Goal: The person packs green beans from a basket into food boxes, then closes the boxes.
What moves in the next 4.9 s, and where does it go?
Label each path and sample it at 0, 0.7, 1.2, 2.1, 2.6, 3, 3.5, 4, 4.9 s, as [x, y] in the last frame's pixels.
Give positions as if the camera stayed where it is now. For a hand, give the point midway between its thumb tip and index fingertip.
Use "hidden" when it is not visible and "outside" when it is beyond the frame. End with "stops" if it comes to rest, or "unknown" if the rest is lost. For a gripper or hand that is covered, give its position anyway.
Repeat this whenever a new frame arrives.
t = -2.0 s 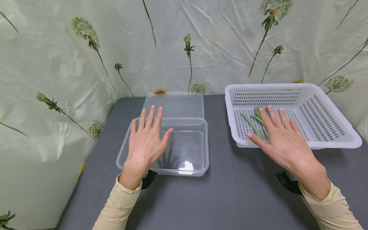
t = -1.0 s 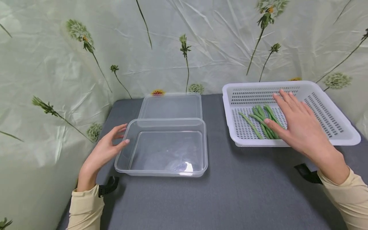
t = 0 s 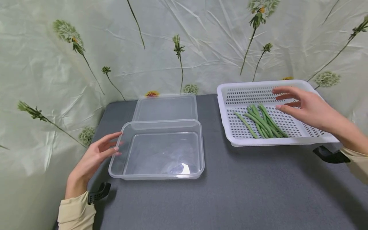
green bean: [271, 122] [271, 122] [271, 122] [272, 121] [275, 117] [276, 112] [276, 109] [269, 111] [226, 116]
right hand: [274, 100] [266, 97] [268, 106] [267, 115] [268, 109] [268, 104] [270, 100] [265, 99] [224, 106]

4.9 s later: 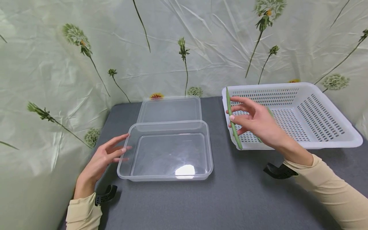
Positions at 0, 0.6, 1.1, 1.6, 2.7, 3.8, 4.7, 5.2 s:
green bean: [232, 119] [205, 128] [191, 143] [176, 157] stops
right hand: [229, 109] [201, 119] [185, 133] [185, 136] [200, 126] [247, 101] [261, 105] [263, 115]

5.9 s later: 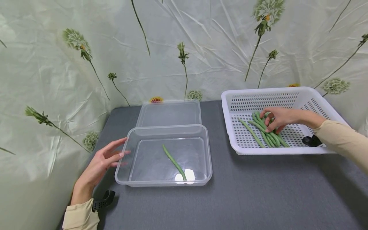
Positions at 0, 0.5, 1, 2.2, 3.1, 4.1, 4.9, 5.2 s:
green bean: [273, 129] [268, 126] [270, 120] [264, 114] [231, 125] [189, 142] [180, 151] [181, 153]
right hand: [262, 125] [265, 123] [267, 115] [262, 108] [227, 121] [182, 138] [173, 148] [174, 146]

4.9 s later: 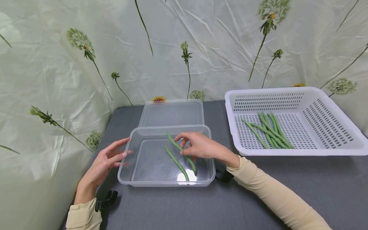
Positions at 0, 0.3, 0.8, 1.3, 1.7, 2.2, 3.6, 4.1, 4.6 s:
right hand: [176, 149] [177, 146] [176, 143] [195, 140] [223, 134] [248, 117] [269, 120] [265, 123] [265, 124]

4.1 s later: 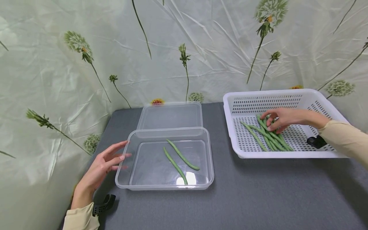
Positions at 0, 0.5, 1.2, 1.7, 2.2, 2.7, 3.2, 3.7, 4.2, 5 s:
green bean: [272, 134] [273, 132] [275, 130] [274, 124] [272, 127] [259, 124] [238, 130] [214, 138] [191, 142] [180, 160]
right hand: [263, 125] [264, 125] [265, 123] [267, 116] [262, 115] [253, 112] [235, 118] [209, 126] [183, 135] [173, 148]

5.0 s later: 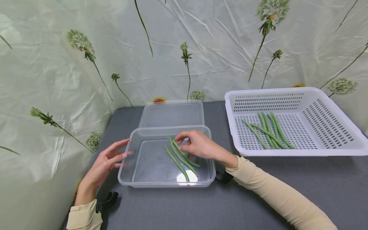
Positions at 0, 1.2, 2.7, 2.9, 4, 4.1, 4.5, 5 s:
green bean: [270, 135] [270, 135] [270, 135] [270, 133] [274, 127] [272, 125] [272, 121] [265, 116]
right hand: [175, 146] [214, 133] [260, 123] [260, 126] [259, 118] [259, 117] [259, 112] [257, 107]

